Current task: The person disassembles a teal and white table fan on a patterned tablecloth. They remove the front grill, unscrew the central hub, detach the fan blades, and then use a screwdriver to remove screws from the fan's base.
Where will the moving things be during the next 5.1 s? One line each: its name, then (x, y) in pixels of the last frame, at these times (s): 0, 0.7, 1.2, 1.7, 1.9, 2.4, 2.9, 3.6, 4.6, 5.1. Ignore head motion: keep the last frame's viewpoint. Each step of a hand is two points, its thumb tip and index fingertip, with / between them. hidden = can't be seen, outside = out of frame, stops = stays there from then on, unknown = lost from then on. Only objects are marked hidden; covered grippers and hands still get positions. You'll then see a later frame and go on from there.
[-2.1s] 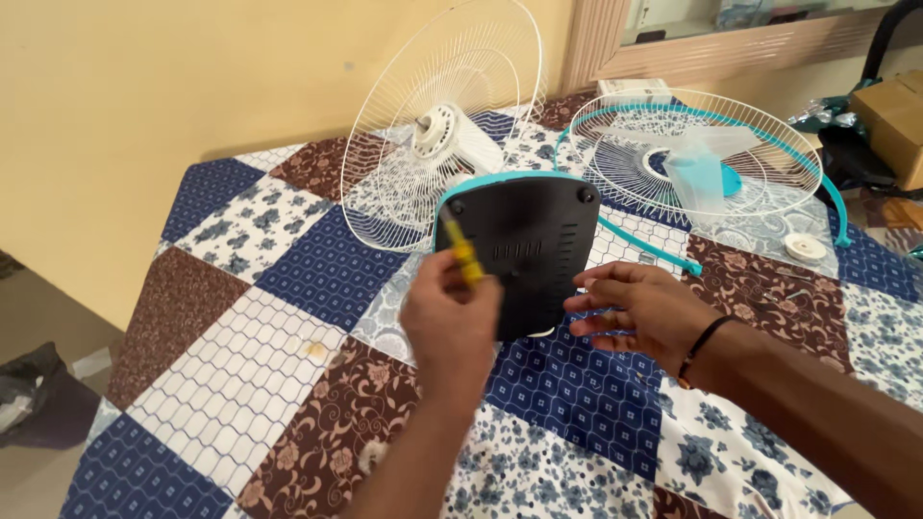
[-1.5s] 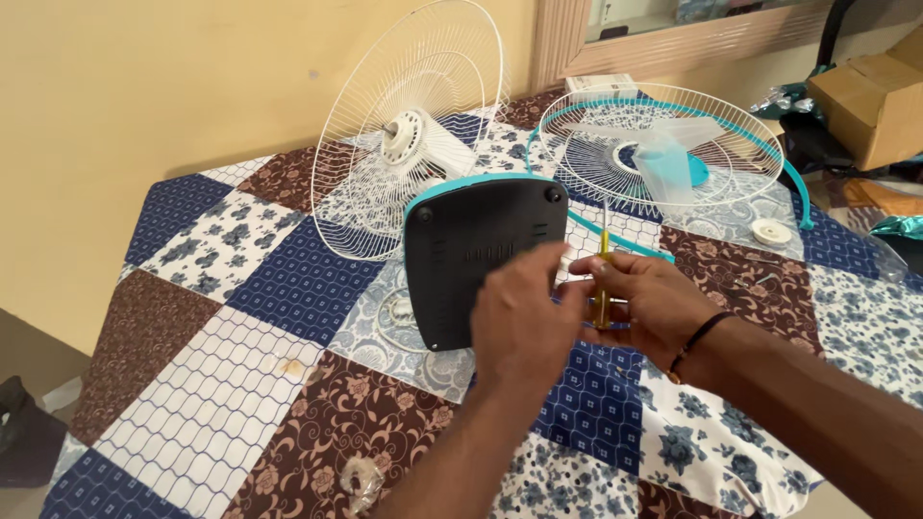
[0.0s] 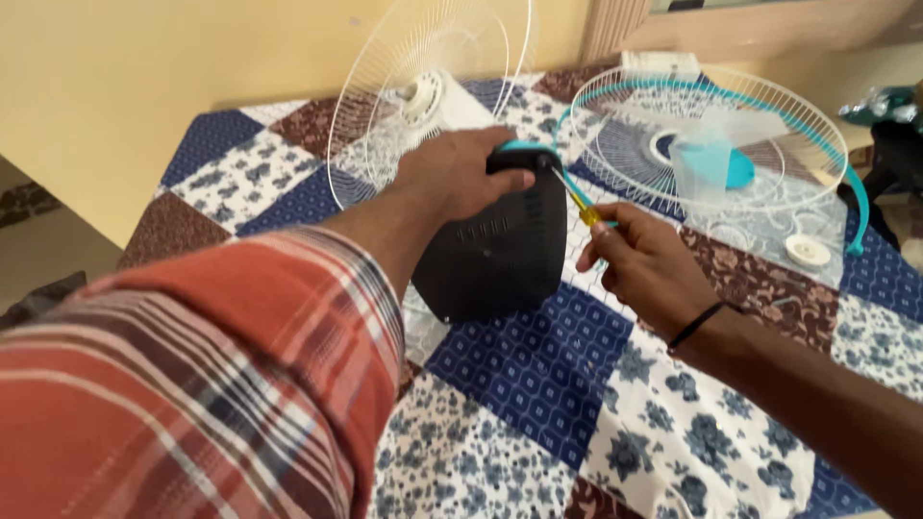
yellow-handled screwdriver: (588, 215) (596, 209) (591, 209) (587, 206) (587, 207) (566, 196) (560, 203) (569, 207) (579, 212) (563, 219)
left hand: (532, 183)/(514, 139) (540, 175)/(508, 141) (541, 175)/(508, 139) (541, 179)/(507, 148) (542, 179)/(504, 154) stops
right hand: (594, 227)/(578, 229) (604, 220)/(587, 213) (590, 218)/(586, 202) (586, 219)/(581, 198) (587, 216)/(584, 196) (575, 203)/(570, 208) (573, 208)/(549, 211) (562, 215)/(572, 211) (570, 230)/(560, 182) (554, 244)/(554, 185)

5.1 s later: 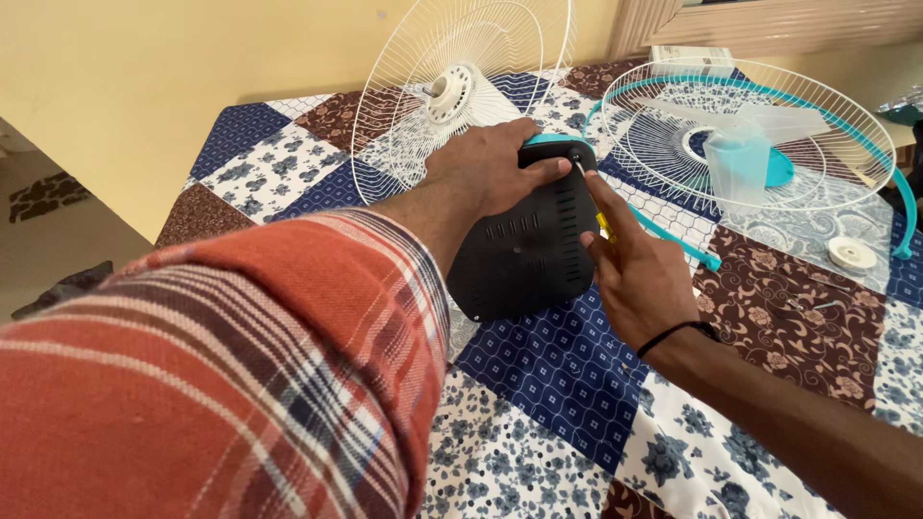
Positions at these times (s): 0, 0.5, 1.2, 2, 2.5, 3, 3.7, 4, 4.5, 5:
yellow-handled screwdriver: (600, 216) (610, 205) (600, 190) (599, 195) (609, 183) (609, 213) (602, 207) (595, 191) (604, 182) (613, 206)
right hand: (590, 241)/(591, 181) (598, 214)/(591, 163) (607, 203)/(586, 181) (617, 202)/(591, 220) (616, 208)/(614, 194) (620, 205)/(588, 217) (621, 198)/(582, 205) (612, 190)/(584, 199) (620, 206)/(615, 198) (634, 203)/(601, 223)

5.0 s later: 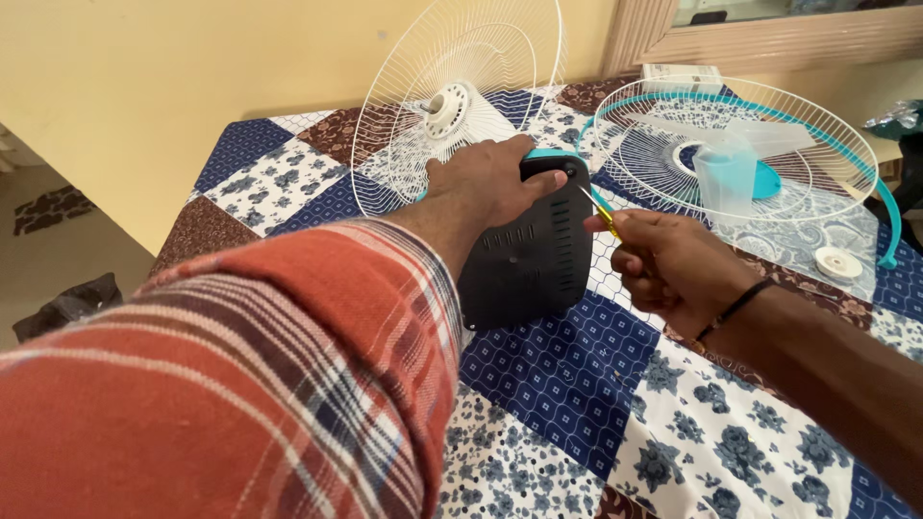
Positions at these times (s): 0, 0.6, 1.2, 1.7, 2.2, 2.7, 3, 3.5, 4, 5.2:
yellow-handled screwdriver: (607, 218) (597, 214) (593, 199) (602, 196) (598, 218) (605, 215) (601, 219) (589, 227) (583, 222) (595, 210)
right hand: (627, 215)/(596, 235) (611, 208)/(580, 223) (597, 204)/(595, 202) (607, 216)/(602, 194) (608, 210)/(576, 217) (614, 216)/(585, 215) (609, 213)/(579, 217) (589, 226)/(569, 236) (589, 224)/(570, 238) (605, 219)/(586, 234)

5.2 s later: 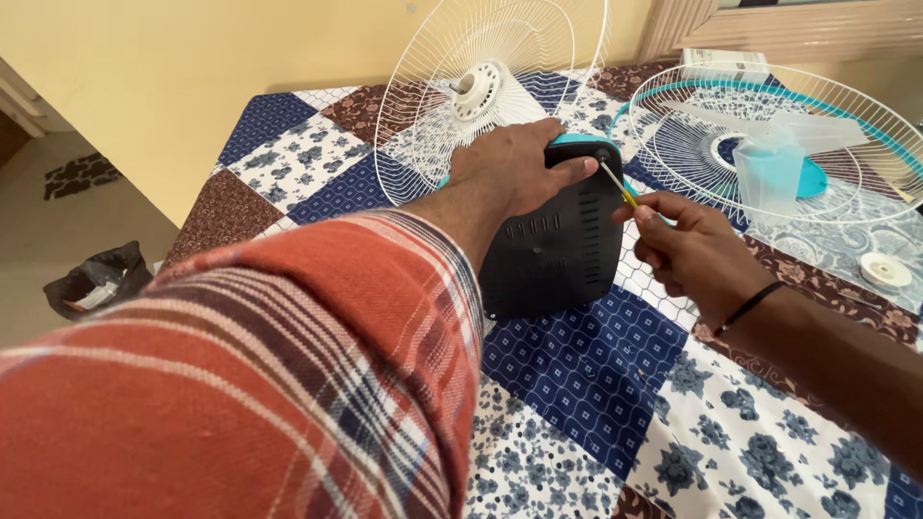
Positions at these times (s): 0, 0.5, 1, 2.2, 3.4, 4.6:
yellow-handled screwdriver: (630, 200) (624, 213) (621, 202) (646, 199) (631, 221) (644, 213)
left hand: (594, 166)/(557, 156) (596, 165)/(558, 147) (595, 168)/(552, 150) (592, 173)/(556, 138) (595, 174)/(559, 155) (598, 174)/(563, 156)
right hand: (641, 211)/(618, 226) (638, 208)/(605, 222) (619, 215)/(614, 216) (633, 207)/(640, 198) (644, 226)/(616, 236) (661, 211)/(623, 219)

